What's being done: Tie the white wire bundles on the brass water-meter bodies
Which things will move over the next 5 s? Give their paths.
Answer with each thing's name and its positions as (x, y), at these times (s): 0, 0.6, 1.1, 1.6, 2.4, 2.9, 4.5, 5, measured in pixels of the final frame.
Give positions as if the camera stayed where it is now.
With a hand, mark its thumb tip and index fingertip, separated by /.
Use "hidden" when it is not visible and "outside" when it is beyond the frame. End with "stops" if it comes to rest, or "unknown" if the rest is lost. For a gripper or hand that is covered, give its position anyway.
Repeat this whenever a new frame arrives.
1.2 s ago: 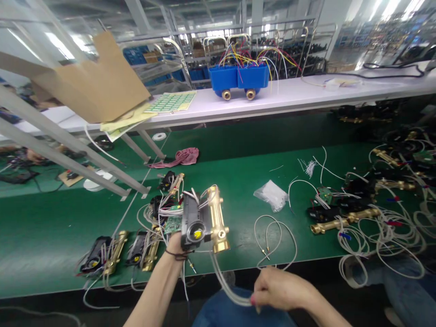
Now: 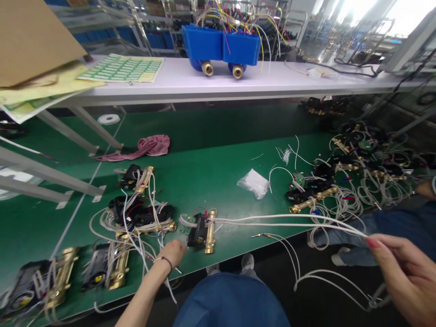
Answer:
white wire bundle: hidden (251, 198) (217, 207) (208, 213) (211, 193) (215, 213) hidden hidden
left hand: (191, 242)/(189, 244) (208, 201)/(208, 208) (207, 208)/(202, 222) (207, 205)/(210, 216) (196, 200)/(199, 209) (210, 206)/(209, 223) unknown

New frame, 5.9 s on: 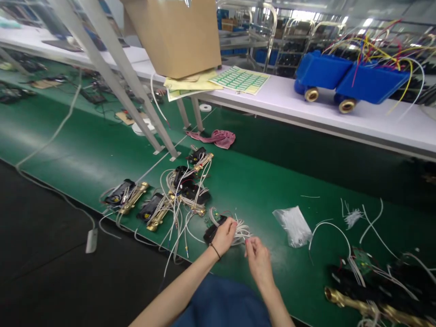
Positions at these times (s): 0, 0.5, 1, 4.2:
white wire bundle: (240, 233) (241, 232) (241, 237) (248, 240)
right hand: (248, 240)/(245, 246) (248, 236)/(248, 238) (252, 223)/(245, 224) (251, 237)/(252, 238)

